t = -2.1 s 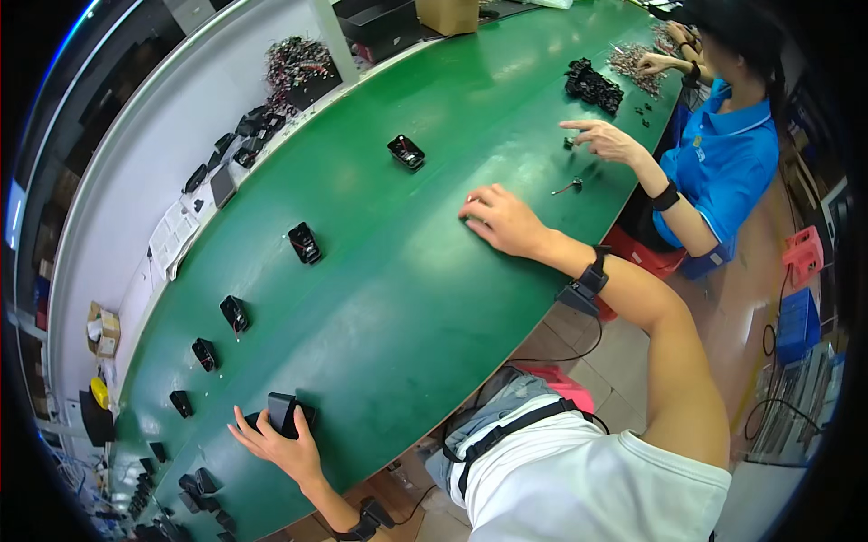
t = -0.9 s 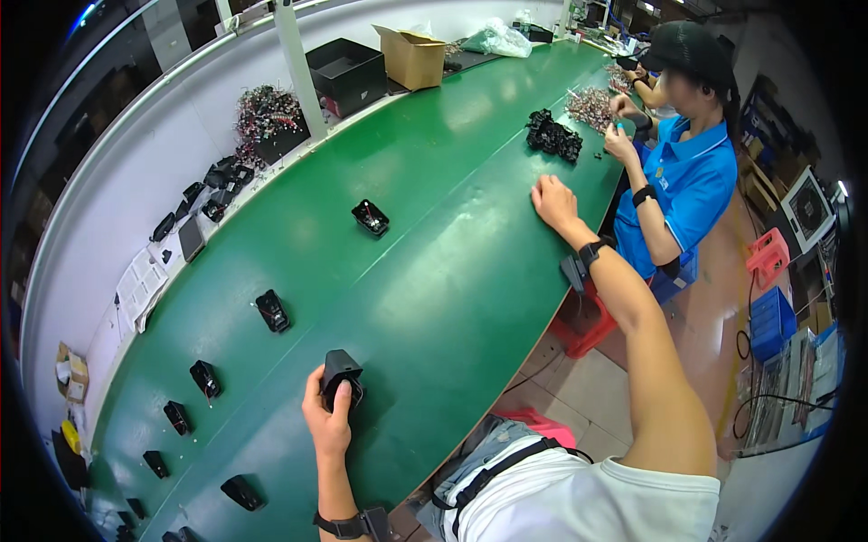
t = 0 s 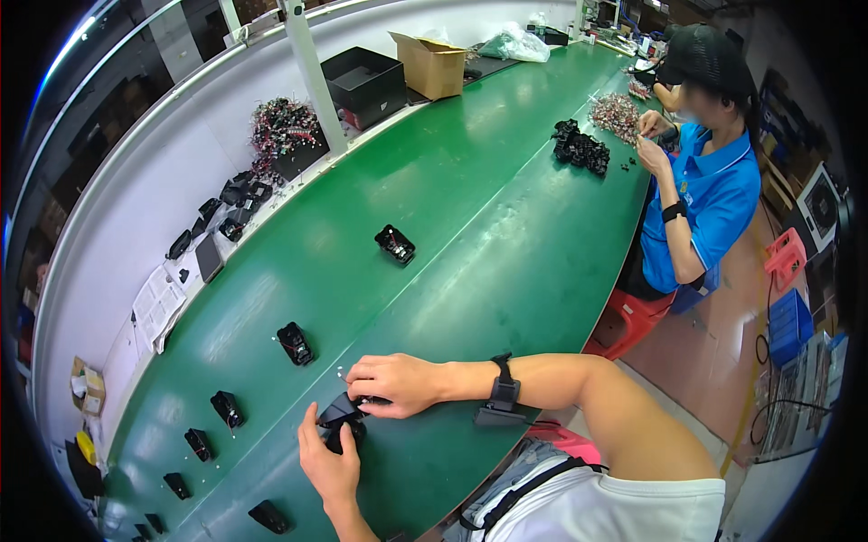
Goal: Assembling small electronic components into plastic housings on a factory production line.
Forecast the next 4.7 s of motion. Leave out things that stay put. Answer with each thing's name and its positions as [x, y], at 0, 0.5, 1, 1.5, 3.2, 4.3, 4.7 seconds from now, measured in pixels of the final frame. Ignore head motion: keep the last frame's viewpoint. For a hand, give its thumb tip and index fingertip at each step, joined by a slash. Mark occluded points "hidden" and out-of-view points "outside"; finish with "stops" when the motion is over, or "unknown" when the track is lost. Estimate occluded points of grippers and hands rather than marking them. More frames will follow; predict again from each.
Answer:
black plastic housing: [342, 434] [330, 430] [317, 419] [307, 405] [324, 426] [334, 422] [344, 420]
black plastic housing: [339, 411] [337, 403] [328, 396] [320, 392] stops
bunch of small wired components: [369, 400] [365, 390] [369, 417] stops
small component with red wires: hidden hidden hidden [385, 341] [363, 385] [364, 368] [362, 396]
left hand: [343, 430]/[313, 406] [329, 418]/[309, 401] [314, 409]/[308, 407] [315, 406]/[298, 386] [349, 437]/[301, 404] [355, 431]/[312, 407] [365, 434]/[323, 403]
right hand: [367, 408]/[357, 397] [383, 360]/[351, 350] [386, 361]/[365, 351] [377, 332]/[362, 316] [364, 399]/[352, 385] [372, 373]/[368, 368] [375, 394]/[366, 388]

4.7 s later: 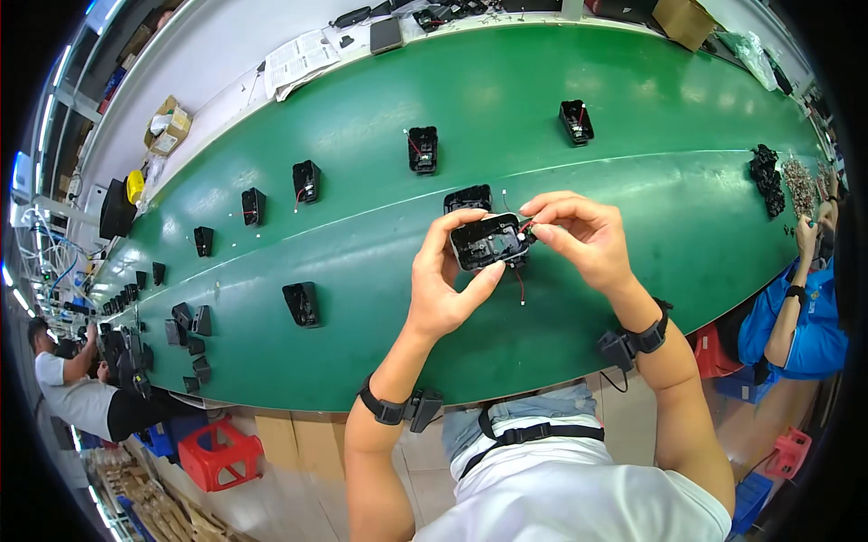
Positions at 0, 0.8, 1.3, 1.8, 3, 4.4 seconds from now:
black plastic housing: [488, 241] [500, 271] [496, 278] [514, 248] [525, 214] [629, 128]
small component with red wires: [525, 228] [512, 275] hidden hidden hidden hidden
left hand: [500, 268]/[478, 211] [496, 282]/[485, 200] [497, 281]/[494, 207] [480, 247]/[492, 204] [480, 226]/[477, 199] [341, 310]/[307, 283]
right hand: [540, 235]/[534, 223] [524, 279]/[516, 280] [514, 298]/[512, 286] [548, 282]/[514, 258] [558, 240]/[537, 216] [710, 210]/[719, 190]

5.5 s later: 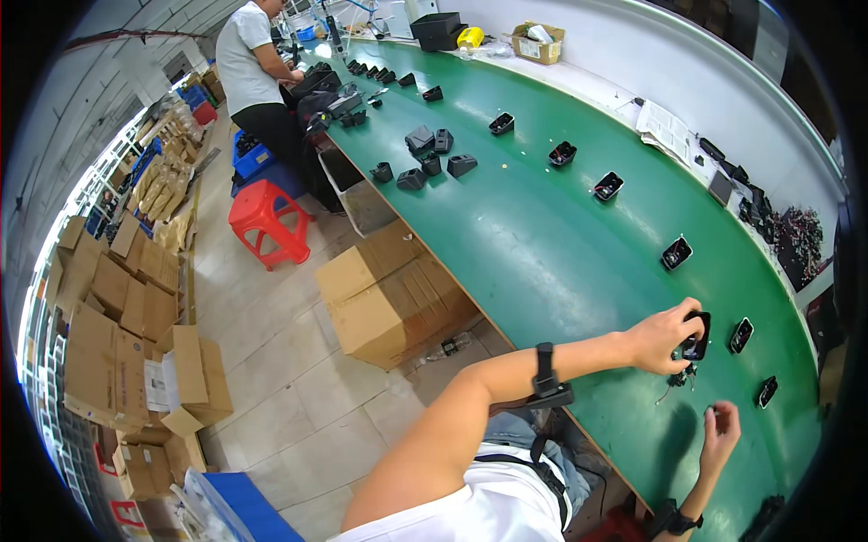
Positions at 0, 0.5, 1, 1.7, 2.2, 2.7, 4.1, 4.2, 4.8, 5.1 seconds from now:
black plastic housing: [694, 335] [697, 355] [693, 355] [692, 365] [707, 351] [709, 351] [709, 370] [710, 373] [714, 379] [713, 379]
small component with red wires: [712, 409] [711, 369] [710, 364] [704, 372] [748, 346] [760, 347] hidden hidden hidden hidden
left hand: [680, 364]/[693, 334] [680, 383]/[696, 358] [675, 387]/[691, 362] [673, 395]/[690, 372] [668, 380]/[693, 356] [667, 378]/[694, 355] [681, 392]/[698, 362] [683, 389]/[699, 363] [666, 401]/[700, 373] [666, 400]/[699, 373]
right hand: [710, 412]/[714, 408] [703, 379]/[706, 379] [696, 386]/[701, 382] [695, 390]/[694, 395] [682, 381]/[689, 381] [684, 383]/[691, 379] [680, 396]/[674, 378] [681, 395]/[674, 379] [699, 395]/[682, 378] [700, 392]/[680, 378]

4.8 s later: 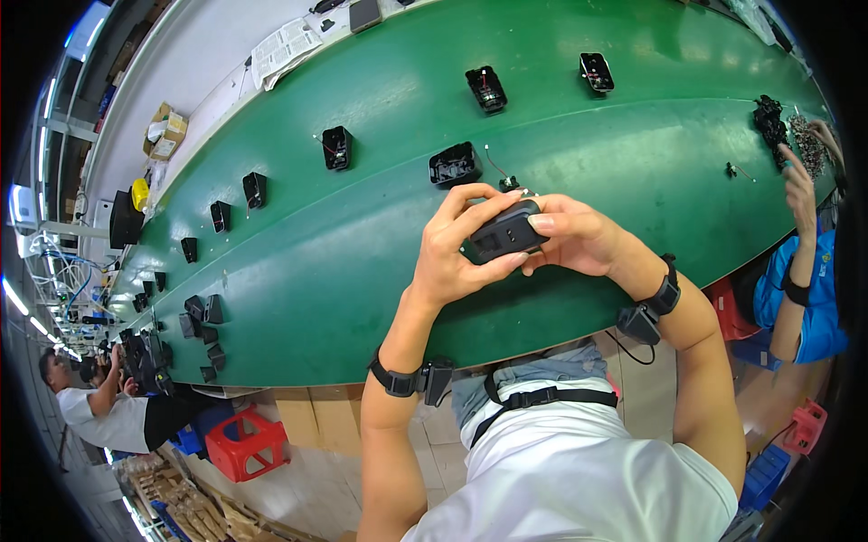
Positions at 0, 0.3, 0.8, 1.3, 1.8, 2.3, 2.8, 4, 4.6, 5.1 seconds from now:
black plastic housing: [454, 165] [454, 165] [454, 165] [454, 165] [454, 165] [454, 165] [454, 165] [433, 174] [420, 161] [413, 159]
black plastic housing: [506, 232] [505, 231] [505, 233] [504, 228] [505, 224] [646, 72] [664, 65] [656, 71] stops
small component with red wires: [731, 169] [731, 169] [731, 169] [731, 169] [731, 169] hidden hidden [697, 198] [519, 257] [537, 190]
left hand: [520, 255]/[513, 193] [520, 254]/[514, 194] [520, 258]/[513, 196] [523, 255]/[516, 190] [523, 249]/[515, 183] [490, 206]/[448, 148] [490, 211]/[461, 155] [449, 187]/[427, 175] [437, 164]/[413, 159] [427, 171]/[396, 144]
right hand: [538, 218]/[502, 223] [535, 214]/[501, 224] [541, 217]/[504, 226] [538, 227]/[515, 224] [538, 219]/[525, 216] [648, 98]/[648, 83] [671, 85]/[660, 71] [663, 188]/[668, 168] [473, 235]/[477, 213] [480, 166]/[474, 155]

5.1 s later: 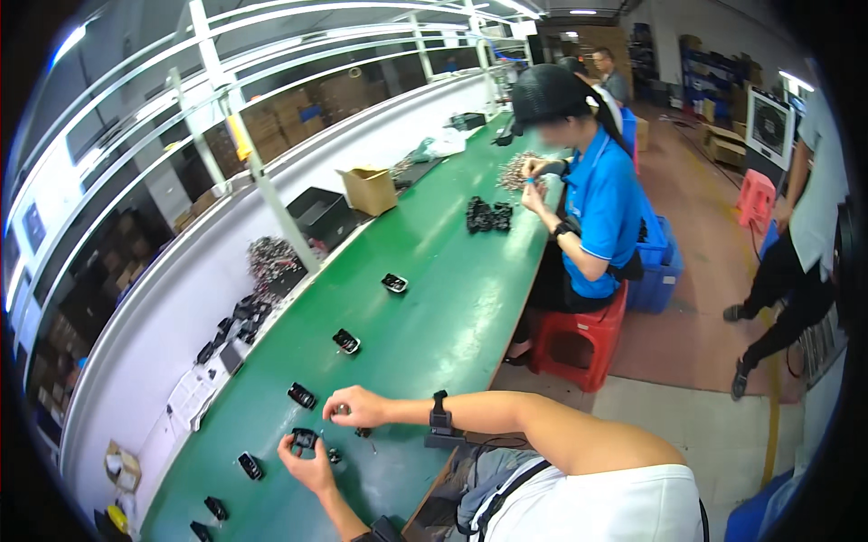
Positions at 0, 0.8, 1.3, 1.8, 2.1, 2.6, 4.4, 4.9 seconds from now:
black plastic housing: [304, 440] [315, 438] [327, 434] [331, 431] [335, 439] [352, 426] [350, 308] [420, 243]
small component with red wires: [339, 409] [307, 438] [306, 425] [305, 423] hidden hidden hidden hidden
left hand: [317, 443]/[290, 437] [341, 441]/[307, 431] [354, 445]/[311, 430] [357, 445]/[315, 425] [358, 447]/[323, 424] [368, 431]/[332, 413] [315, 435]/[311, 431] [323, 424]/[320, 424]
right hand: [333, 421]/[327, 417] [336, 425]/[332, 425] [337, 424]/[333, 419] [341, 424]/[334, 420] [342, 427]/[334, 423] [353, 408]/[336, 401] [367, 314]/[356, 303] [431, 244]/[426, 237]

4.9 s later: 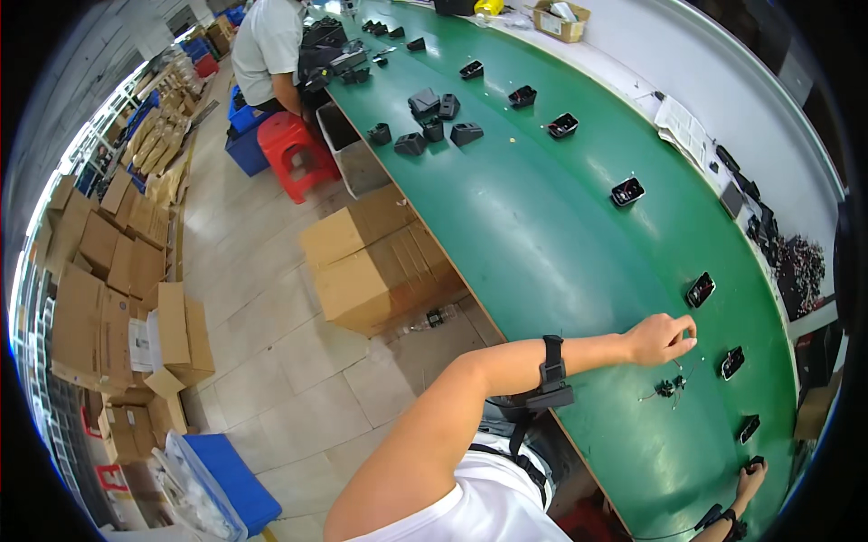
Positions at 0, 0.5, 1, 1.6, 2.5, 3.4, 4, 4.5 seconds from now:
cluster of black plastic housings: [441, 115] [441, 115] [441, 115] [441, 115] [454, 121] [524, 181] [517, 189] [517, 189]
left hand: [690, 345]/[688, 337] [695, 342]/[690, 338] [695, 334]/[689, 329] [533, 163]/[516, 119] [477, 118]/[453, 99] [537, 187]/[537, 165] [427, 134]/[403, 117] [511, 162]/[504, 133]
right hand: [745, 474]/[753, 471] [751, 478]/[757, 474] [748, 458]/[762, 460] [667, 436]/[689, 420] [651, 428]/[680, 408] [647, 419]/[676, 400] [643, 435]/[669, 408] [641, 431]/[671, 403]

